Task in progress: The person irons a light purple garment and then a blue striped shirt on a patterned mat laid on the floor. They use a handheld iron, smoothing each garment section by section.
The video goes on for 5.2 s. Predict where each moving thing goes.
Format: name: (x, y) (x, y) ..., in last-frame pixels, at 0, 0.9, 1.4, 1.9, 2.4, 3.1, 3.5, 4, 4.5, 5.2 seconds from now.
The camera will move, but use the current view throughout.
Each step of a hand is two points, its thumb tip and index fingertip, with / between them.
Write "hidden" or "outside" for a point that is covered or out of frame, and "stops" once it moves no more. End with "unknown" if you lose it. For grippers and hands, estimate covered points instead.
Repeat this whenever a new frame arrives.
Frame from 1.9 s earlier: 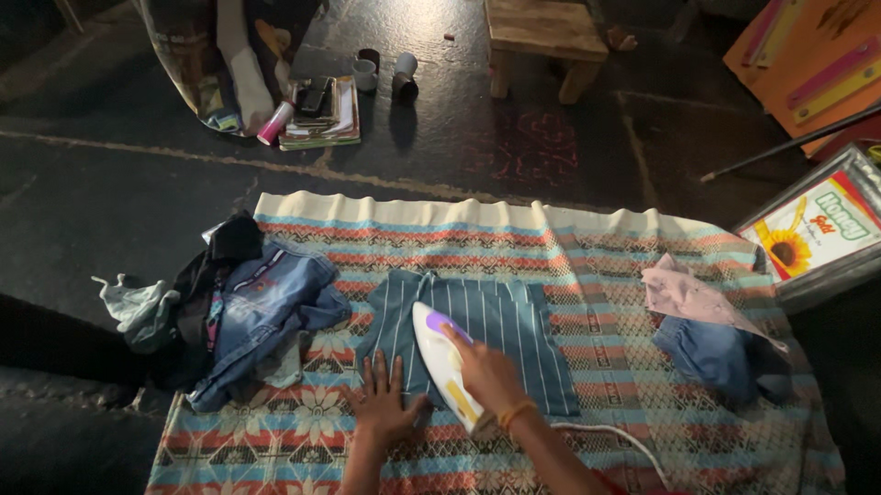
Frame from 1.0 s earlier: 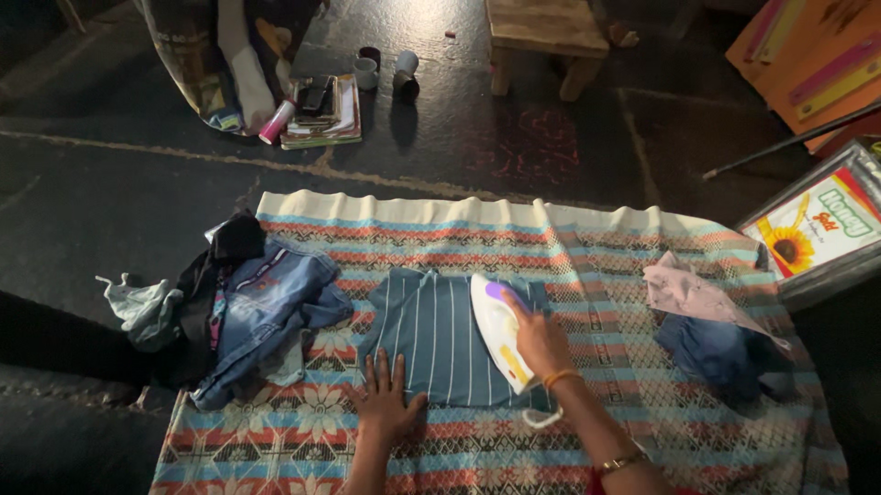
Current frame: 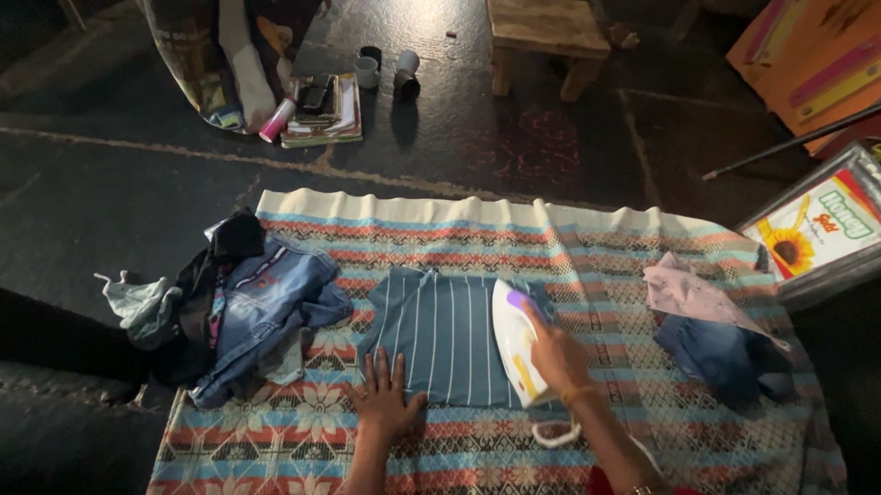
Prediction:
white and purple electric iron: (522, 340) (498, 350) (464, 327) (437, 353) (419, 371) (406, 372) (397, 353) (397, 379) (405, 399) (404, 399)
left hand: (424, 395)/(397, 356) (375, 384)/(341, 360) (370, 378)/(358, 376) (377, 382)/(362, 353) (379, 393)/(355, 358) (374, 391)/(356, 361) (375, 412)/(360, 403) (369, 422)/(360, 426) (367, 429)/(356, 436) (322, 390)/(315, 398)
right hand: (539, 342)/(526, 303) (515, 355)/(500, 312) (478, 324)/(461, 285) (453, 350)/(433, 315) (439, 368)/(414, 330) (424, 372)/(399, 333) (415, 352)/(388, 315) (416, 378)/(385, 345) (423, 403)/(391, 366) (411, 405)/(388, 366)

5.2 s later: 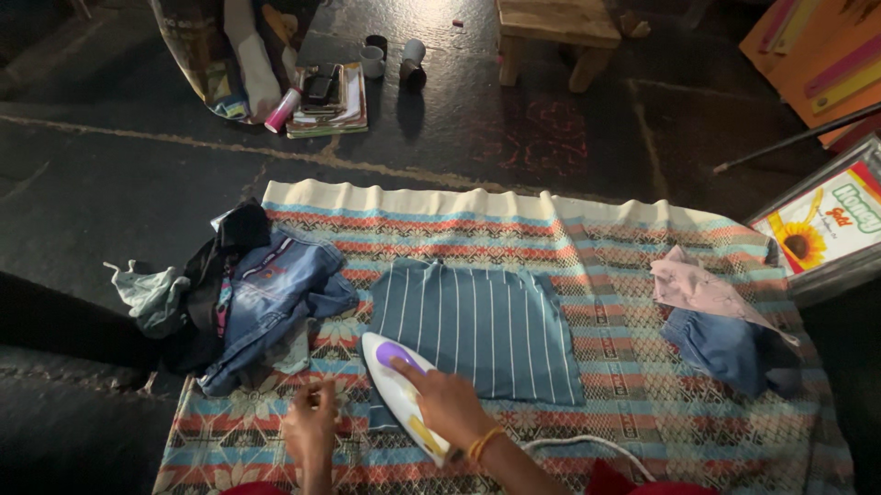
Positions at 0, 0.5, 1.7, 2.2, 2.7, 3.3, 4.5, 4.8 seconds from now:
white and purple electric iron: (407, 392) (409, 421) (498, 344) (499, 336) (474, 365) (464, 372) (553, 348) (595, 359)
left hand: (328, 383)/(320, 390) (308, 380)/(305, 383) (426, 381)/(407, 349) (427, 383)/(407, 352) (425, 384)/(406, 351) (426, 384)/(408, 353) (442, 380)/(436, 383) (452, 386)/(441, 380)
right hand: (415, 397)/(391, 359) (424, 427)/(393, 390) (515, 343)/(502, 303) (517, 337)/(502, 298) (487, 364)/(473, 321) (482, 370)/(462, 332) (568, 353)/(563, 311) (617, 365)/(615, 321)

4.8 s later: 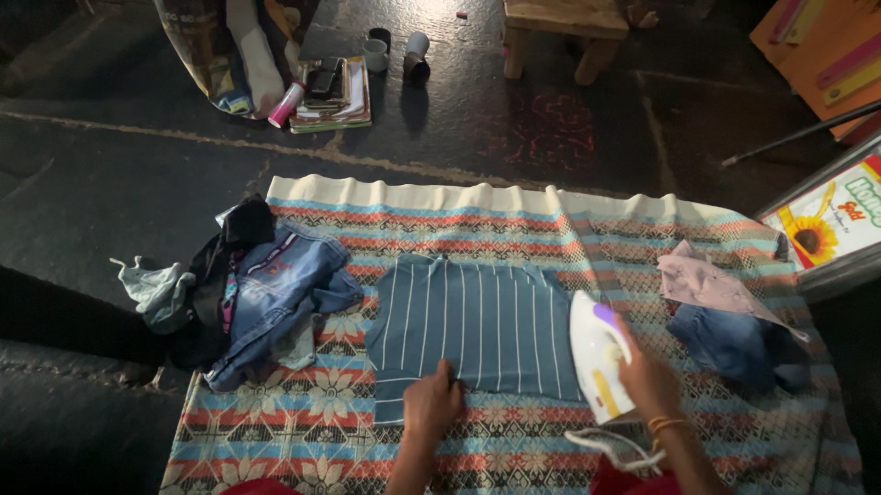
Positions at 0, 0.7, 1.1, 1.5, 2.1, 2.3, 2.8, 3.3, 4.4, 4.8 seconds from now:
white and purple electric iron: (602, 353) (655, 344) (655, 344) (655, 344) (655, 344) (655, 344) (655, 344) (655, 344) (655, 345) (615, 315)
blue shirt with white stripes: (476, 329) (466, 330) (437, 342) (427, 336) (413, 364) (416, 366) (479, 292) (482, 292) (462, 308) (461, 309)
left hand: (457, 381)/(447, 375) (408, 360)/(410, 361) (376, 343)/(363, 339) (395, 314)/(375, 290) (376, 334)/(348, 316) (376, 328)/(361, 314) (415, 277)/(412, 233) (417, 344)/(397, 335) (504, 419)/(495, 399) (491, 415)/(489, 403)
right hand: (624, 359)/(622, 316) (548, 335)/(546, 309) (502, 330)/(500, 294) (496, 358)/(500, 357) (447, 333)/(448, 310) (430, 318)/(430, 298) (537, 263)/(556, 226) (488, 404)/(500, 360) (649, 342)/(681, 325) (628, 316)/(644, 288)

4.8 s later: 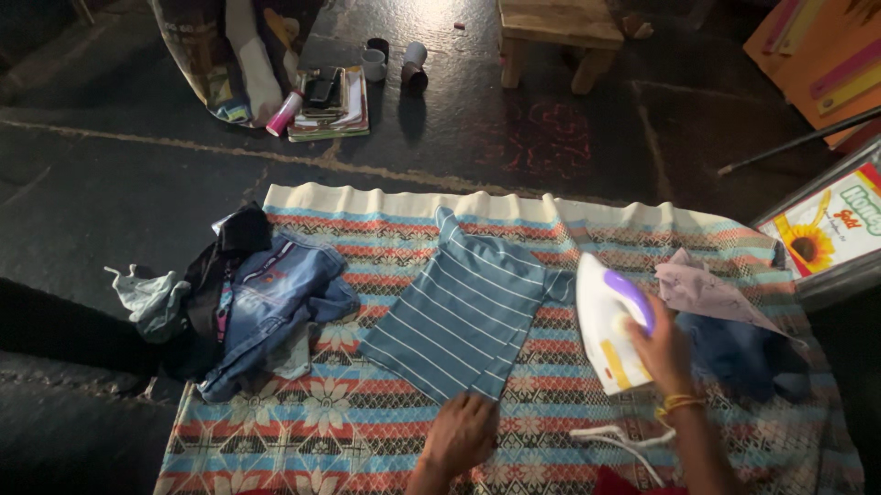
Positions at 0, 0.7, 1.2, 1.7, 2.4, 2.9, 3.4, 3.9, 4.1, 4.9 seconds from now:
white and purple electric iron: (615, 322) (514, 340) (500, 337) (489, 368) (472, 370) (471, 409) (507, 343) (526, 335) (521, 369) (491, 388)
left hand: (492, 423)/(489, 411) (483, 438)/(481, 434) (485, 447)/(487, 437) (444, 407)/(427, 380) (402, 397)/(396, 385) (392, 396)/(380, 381) (492, 446)/(489, 428) (470, 444)/(487, 434) (472, 446)/(485, 435) (484, 459)/(476, 460)
right hand: (629, 322)/(644, 294) (517, 328)/(512, 297) (500, 327)/(498, 296) (485, 357)/(481, 323) (468, 363)/(464, 329) (473, 405)/(463, 365) (507, 333)/(506, 302) (527, 325)/(525, 292) (525, 363)/(519, 329) (493, 384)/(487, 346)

